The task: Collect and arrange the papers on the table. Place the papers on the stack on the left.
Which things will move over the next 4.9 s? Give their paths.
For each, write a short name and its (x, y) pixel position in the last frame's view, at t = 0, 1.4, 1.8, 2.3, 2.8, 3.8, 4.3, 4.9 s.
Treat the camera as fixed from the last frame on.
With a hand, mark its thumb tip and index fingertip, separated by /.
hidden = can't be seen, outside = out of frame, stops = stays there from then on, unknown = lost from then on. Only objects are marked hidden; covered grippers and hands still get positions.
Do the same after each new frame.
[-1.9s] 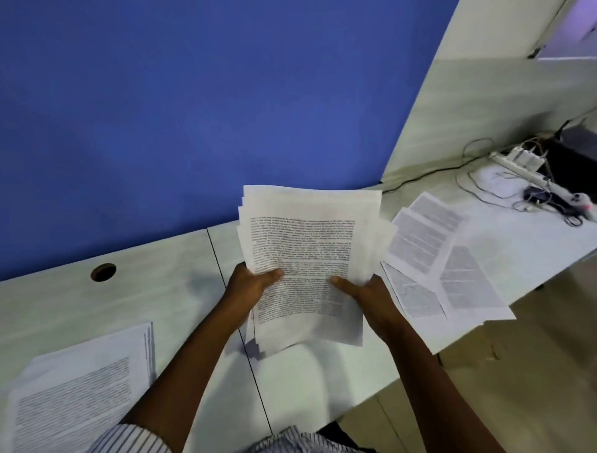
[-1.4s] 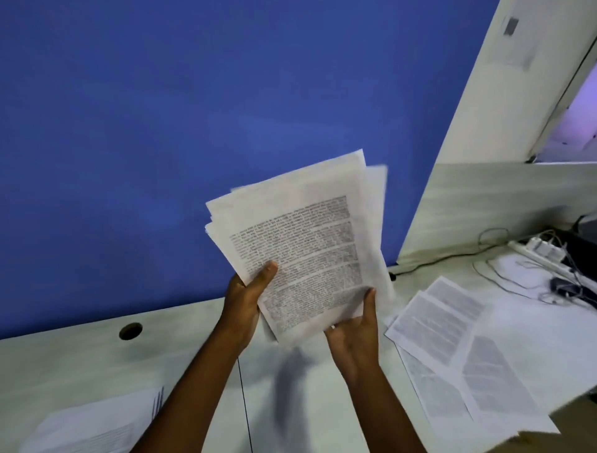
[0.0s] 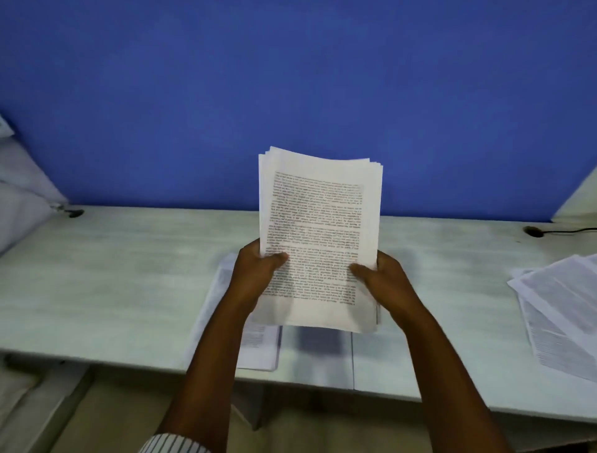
bundle of printed papers: (317, 241) (252, 299) stops
printed paper sheet: (569, 299) (569, 299) (569, 299) (569, 299) (569, 299) (569, 299) (569, 299) (510, 276)
printed paper sheet: outside outside outside outside outside outside outside (563, 289)
printed paper sheet: (555, 341) (555, 341) (555, 341) (555, 341) (555, 341) (486, 307) (487, 310) (469, 326)
printed paper sheet: outside outside outside outside outside (553, 339) (547, 343) (504, 356)
left hand: (285, 254)/(283, 240) (274, 289)/(279, 286) (385, 309)/(389, 303) (493, 323)/(501, 320) (562, 342)/(567, 330) (480, 348)/(480, 327) (486, 347)/(472, 327) (468, 338)/(441, 334)
right hand: (352, 262)/(350, 248) (326, 330)/(326, 331) (445, 366)/(441, 367) (569, 398)/(561, 395) outside (556, 348)/(547, 335) (579, 316)/(591, 296) (533, 343)/(539, 324)

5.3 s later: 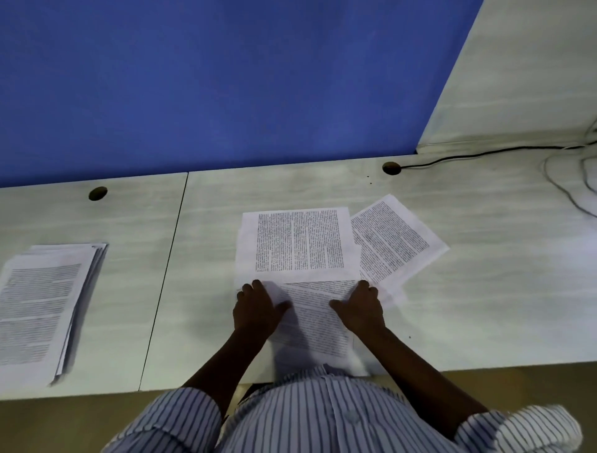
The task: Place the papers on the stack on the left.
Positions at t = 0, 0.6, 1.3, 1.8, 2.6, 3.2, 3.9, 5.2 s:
printed paper sheet: (297, 241) (285, 236) (287, 244) (283, 297) (294, 316) (291, 292) (260, 279) (256, 266)
printed paper sheet: (388, 242) (368, 272) stops
printed paper sheet: (261, 299) (241, 289) (228, 286) (228, 286) (242, 281) (235, 276) hidden hidden
printed paper sheet: (315, 322) (308, 314) (306, 322) (337, 269) (358, 294) hidden hidden hidden
left hand: (291, 302)/(259, 289) (283, 288)/(265, 258) (274, 275)/(282, 274) (257, 300)/(266, 300) (271, 305)/(267, 282) (258, 300)/(245, 279) (241, 271)/(224, 262) (240, 270)/(257, 272)
right hand: (330, 302)/(357, 291) (318, 293)/(337, 294) (343, 315)/(349, 317) (336, 312)/(360, 308) (325, 361)/(336, 367) (337, 327)/(333, 329) (286, 303)/(314, 297) (280, 279)/(280, 264)

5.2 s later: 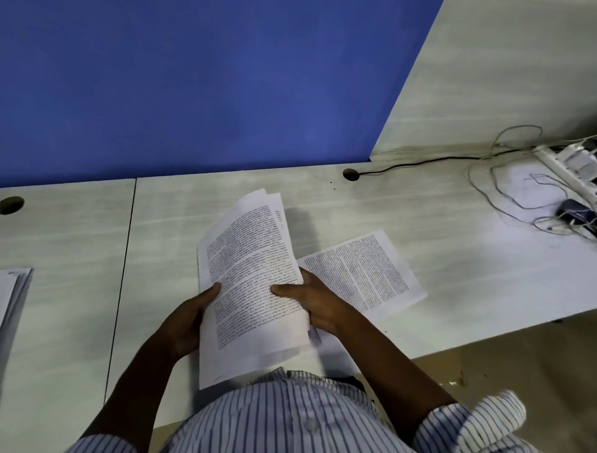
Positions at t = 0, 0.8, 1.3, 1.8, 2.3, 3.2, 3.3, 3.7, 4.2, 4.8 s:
printed paper sheet: (250, 280) (210, 339) (208, 346) (214, 344) (200, 352) (154, 370) (157, 368) (167, 363) stops
printed paper sheet: (359, 276) (368, 274) (375, 276) (377, 281) (319, 307) (277, 332) (280, 329) (284, 327) (282, 336) (223, 284)
printed paper sheet: hidden (286, 301) (286, 301) (286, 301) (260, 320) hidden hidden hidden hidden hidden
left hand: (222, 286)/(238, 286) (199, 367)/(187, 366) (204, 373)/(191, 366) (204, 371)/(192, 367) (174, 378)/(165, 374) (121, 391)/(125, 377) (124, 388)/(126, 377) (134, 381)/(135, 365) (134, 374)/(136, 360) (138, 372)/(138, 358)
right hand: (272, 290)/(267, 275) (336, 330)/(333, 283) (321, 348)/(324, 309) (337, 327)/(330, 303) (287, 314)/(278, 306) (299, 366)/(334, 353) (293, 363)/(330, 366) (277, 371)/(305, 377) (309, 372)/(312, 375) (283, 304)/(280, 302)

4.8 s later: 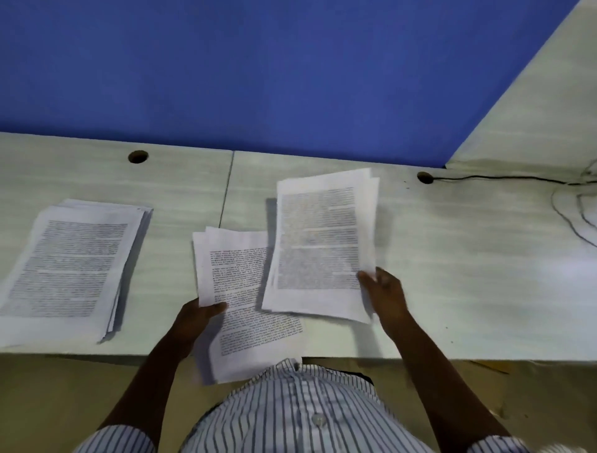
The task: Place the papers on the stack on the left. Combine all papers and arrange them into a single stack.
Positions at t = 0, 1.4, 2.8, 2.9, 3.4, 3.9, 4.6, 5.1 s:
stack of printed papers: hidden hidden (1, 255) (1, 255) (53, 275) (102, 294) (132, 314) (117, 267)
printed paper sheet: (319, 241) (232, 192) (63, 266) (58, 267) (57, 273) (112, 294) (139, 313) (122, 267)
left hand: (228, 304)/(226, 295) (236, 218)/(209, 200) (16, 300)/(20, 292) (8, 297)/(14, 291) (19, 293)/outside (77, 315)/(63, 304) (99, 315)/(100, 313) (79, 262)/(100, 264)
right hand: (359, 274)/(356, 272) (310, 205)/(292, 208) (106, 286)/(115, 277) (96, 291)/(109, 283) (89, 302)/(122, 286) (143, 340)/(152, 324) (153, 319)/(165, 319) (147, 283)/(152, 271)

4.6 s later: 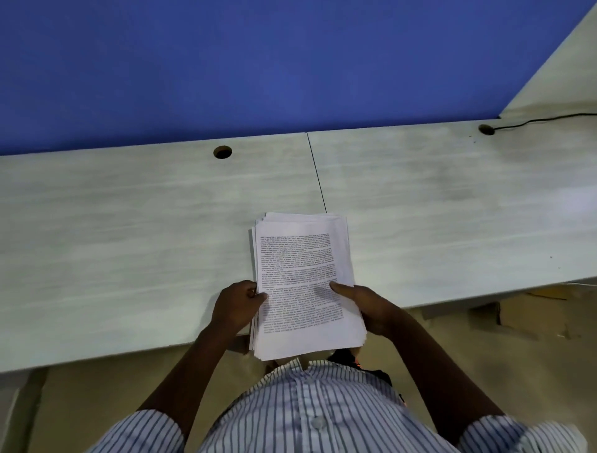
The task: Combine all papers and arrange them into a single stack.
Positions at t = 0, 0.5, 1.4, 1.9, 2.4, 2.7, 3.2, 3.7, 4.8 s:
stack of printed papers: (302, 285) (289, 245) (307, 189) (304, 186) (302, 187) (308, 193) (305, 205) (304, 204) (283, 202)
printed paper sheet: (302, 285) (289, 245) (308, 192) (306, 189) (304, 189) (307, 197) (305, 208) (304, 207) (285, 201)
left hand: (266, 293)/(262, 292) (255, 245)/(263, 246) (290, 185)/(258, 164) (280, 172)/(255, 156) (270, 157)/(257, 139) (315, 133)/(285, 83) (303, 174)/(302, 134) (319, 190)/(302, 122) (270, 166)/(264, 161)
right hand: (328, 285)/(322, 287) (322, 253)/(313, 244) (331, 194)/(337, 179) (332, 174)/(339, 165) (328, 179)/(334, 169) (325, 192)/(331, 180) (323, 200)/(331, 186) (321, 198)/(328, 178) (333, 198)/(327, 197)

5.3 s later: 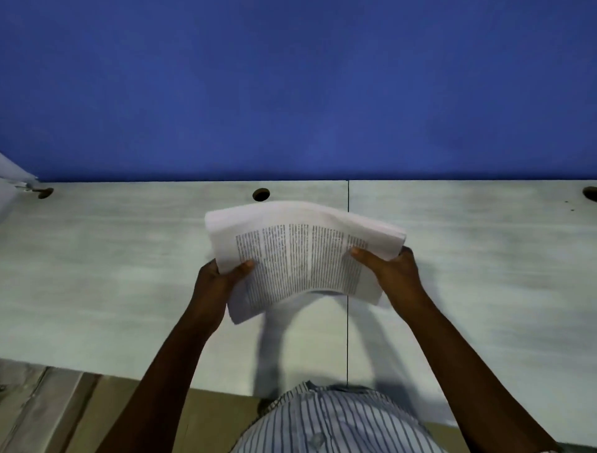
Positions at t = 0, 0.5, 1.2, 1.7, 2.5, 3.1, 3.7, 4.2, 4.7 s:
stack of printed papers: (303, 259) (287, 272) (285, 277) (282, 295) (276, 237) (283, 255) (279, 258) (280, 259) (291, 261)
printed paper sheet: (303, 259) (287, 272) (287, 289) (282, 295) (276, 237) (283, 255) (279, 258) (280, 261) (291, 261)
left hand: (254, 268)/(250, 257) (240, 268)/(234, 257) (315, 280)/(320, 233) (283, 268)/(286, 244) (250, 226)/(242, 220) (262, 252)/(247, 229) (259, 239)/(251, 235) (253, 243)/(246, 234) (299, 244)/(307, 220)
right hand: (353, 250)/(367, 241) (332, 277)/(342, 263) (328, 294)/(335, 272) (314, 274)/(320, 269) (298, 235)/(310, 222) (294, 255)/(313, 243) (295, 242)/(309, 234) (302, 262)/(314, 251) (303, 266)/(317, 255)

